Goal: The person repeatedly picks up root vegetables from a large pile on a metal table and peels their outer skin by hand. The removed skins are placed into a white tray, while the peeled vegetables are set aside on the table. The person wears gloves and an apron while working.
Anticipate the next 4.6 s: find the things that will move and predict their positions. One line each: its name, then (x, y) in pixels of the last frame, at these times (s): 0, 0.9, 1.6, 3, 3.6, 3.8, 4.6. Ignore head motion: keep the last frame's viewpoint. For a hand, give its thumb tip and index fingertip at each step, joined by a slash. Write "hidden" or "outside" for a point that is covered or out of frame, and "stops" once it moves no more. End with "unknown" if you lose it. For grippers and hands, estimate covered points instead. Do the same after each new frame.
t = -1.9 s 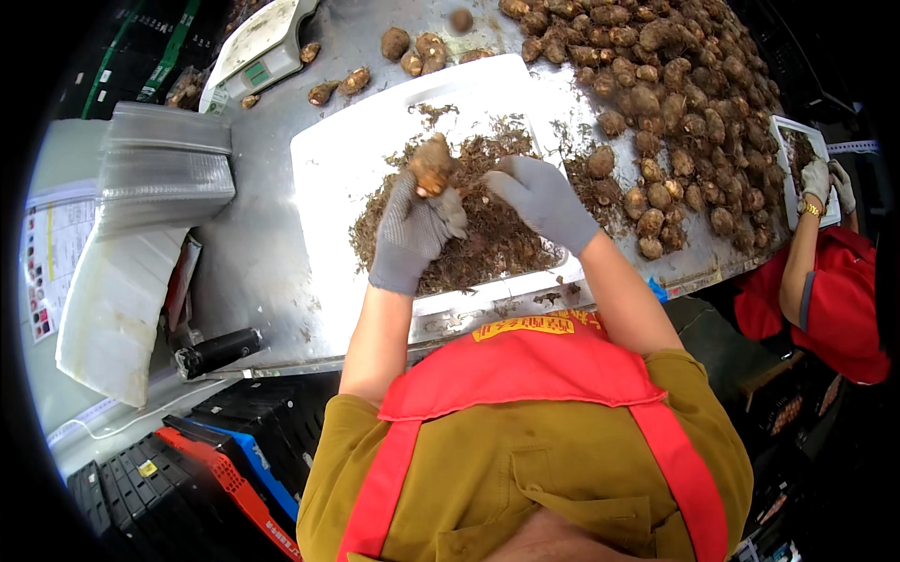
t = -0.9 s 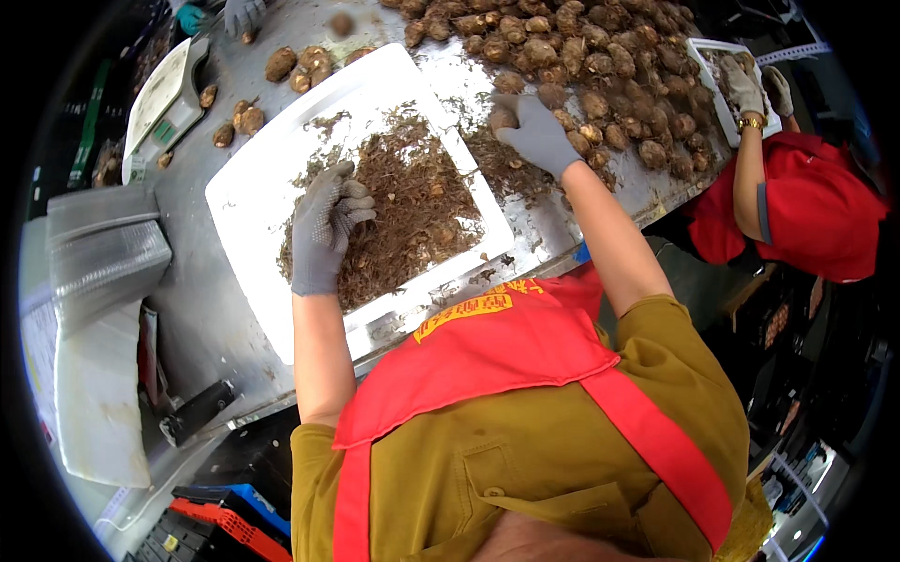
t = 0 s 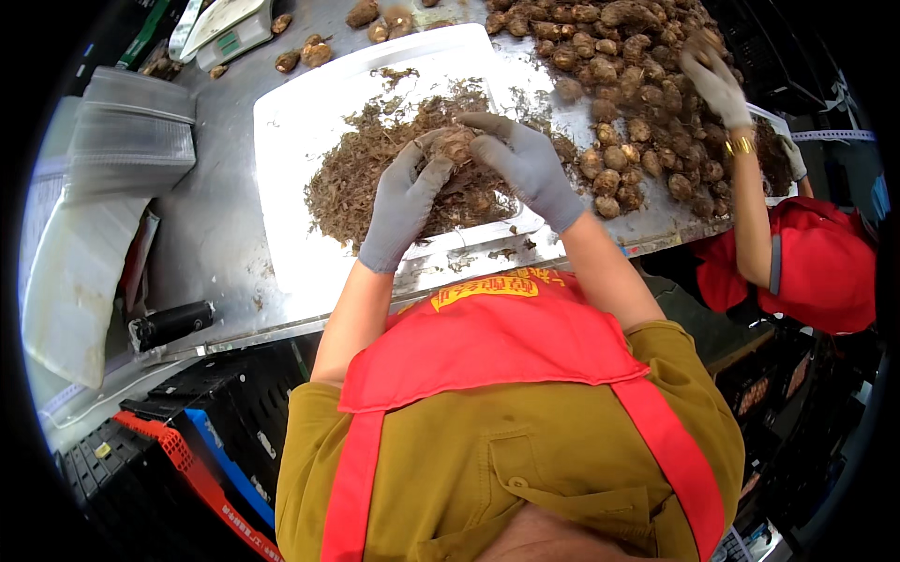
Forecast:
brown taro root: (453, 146) (443, 145) (431, 143) (443, 164) (430, 146) stops
left hand: (448, 154)/(447, 136) (446, 167)/(435, 130) (405, 152)/(423, 132) (441, 156)/(443, 145) (397, 142)/(428, 128) (394, 138)/(421, 118) (431, 149)/(423, 114)
right hand: (478, 138)/(467, 127) (441, 160)/(464, 161) (466, 122)/(466, 137) (448, 191)/(485, 183) (453, 159)/(471, 156) (448, 146)/(452, 136) (469, 128)/(470, 128)

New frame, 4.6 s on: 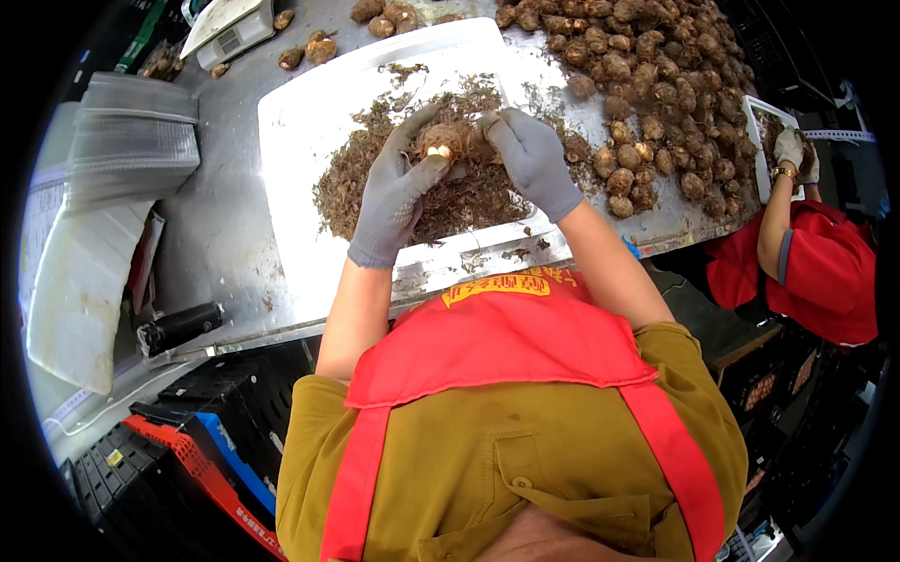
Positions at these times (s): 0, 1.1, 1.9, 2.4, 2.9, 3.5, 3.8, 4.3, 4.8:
brown taro root: (446, 143) (434, 153) (424, 149) (428, 151) (426, 147) (428, 149) (422, 150) (433, 151) (432, 150)
left hand: (445, 152)/(435, 114) (446, 172)/(401, 97) (437, 177)/(405, 110) (443, 175)/(398, 106) (433, 170)/(405, 114) (443, 179)/(397, 109) (433, 181)/(409, 121) (441, 180)/(424, 123) (441, 179)/(412, 123)
right hand: (482, 129)/(483, 127) (439, 119)/(447, 117) (441, 130)/(430, 124) (449, 119)/(443, 125) (464, 119)/(453, 111) (449, 140)/(458, 155) (460, 115)/(462, 122) (469, 100)/(467, 117) (456, 121)/(464, 119)

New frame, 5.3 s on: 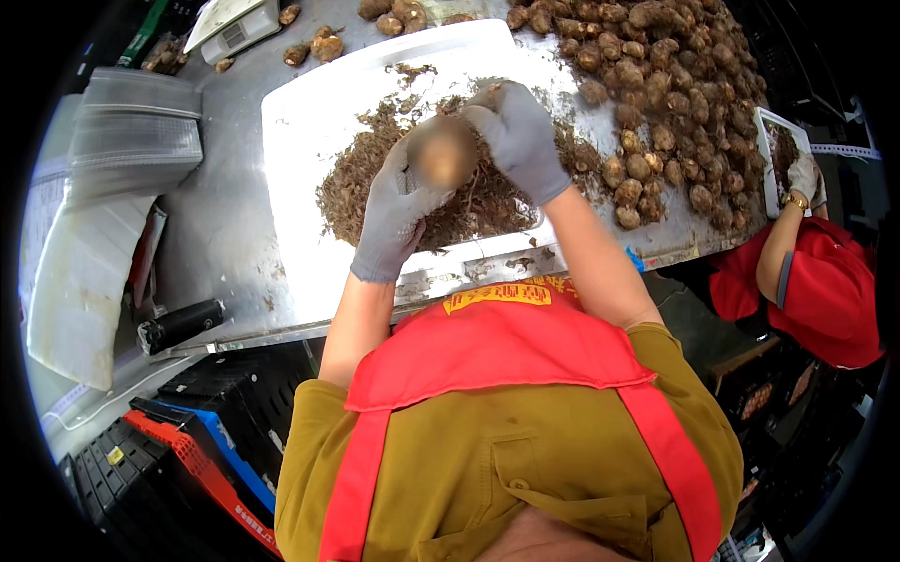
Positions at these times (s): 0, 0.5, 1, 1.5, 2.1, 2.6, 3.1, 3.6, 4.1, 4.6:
brown taro root: (443, 157) (431, 156) (447, 165) (443, 162) (437, 160) (427, 168) (436, 172) (435, 158) (425, 159) (429, 166)
left hand: (453, 187)/(430, 128) (450, 187)/(418, 128) (460, 203)/(426, 123) (453, 196)/(433, 126) (444, 191)/(429, 129) (440, 184)/(431, 144) (433, 174)/(436, 153) (434, 168)/(433, 137) (428, 175)/(420, 131) (434, 180)/(422, 125)
right hand: (466, 116)/(471, 122) (459, 139)/(466, 146) (451, 119)/(451, 121) (460, 124)/(472, 140) (481, 104)/(476, 119) (446, 169)/(441, 155) (443, 160)/(436, 153) (439, 143)/(441, 138) (459, 142)/(463, 157) (437, 143)/(435, 132)

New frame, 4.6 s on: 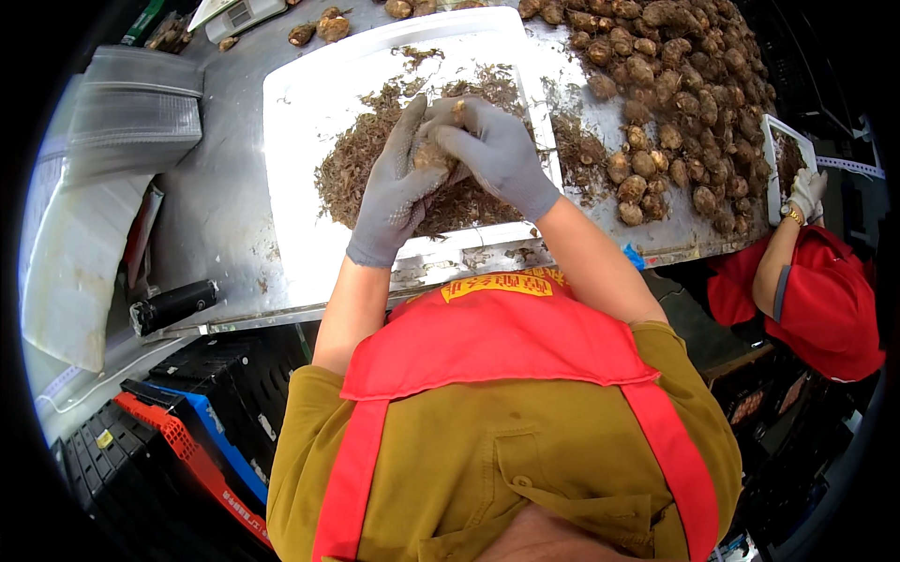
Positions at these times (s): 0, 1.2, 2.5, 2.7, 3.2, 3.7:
brown taro root: (432, 150) (388, 113) (351, 11) stops
hairy brown taro root: (592, 149) (592, 149) (598, 136) (587, 143) (494, 161) (487, 153)
left hand: (436, 165)/(426, 108) (358, 101)/(384, 109) (486, 261)/(483, 233) (493, 236)/(490, 213) (469, 163)/(491, 131) (488, 174)/(488, 121)
right hand: (442, 126)/(440, 116) (450, 128)/(466, 137) (590, 152)/(609, 123) (573, 163)/(593, 110) (510, 186)/(519, 129) (505, 159)/(511, 144)

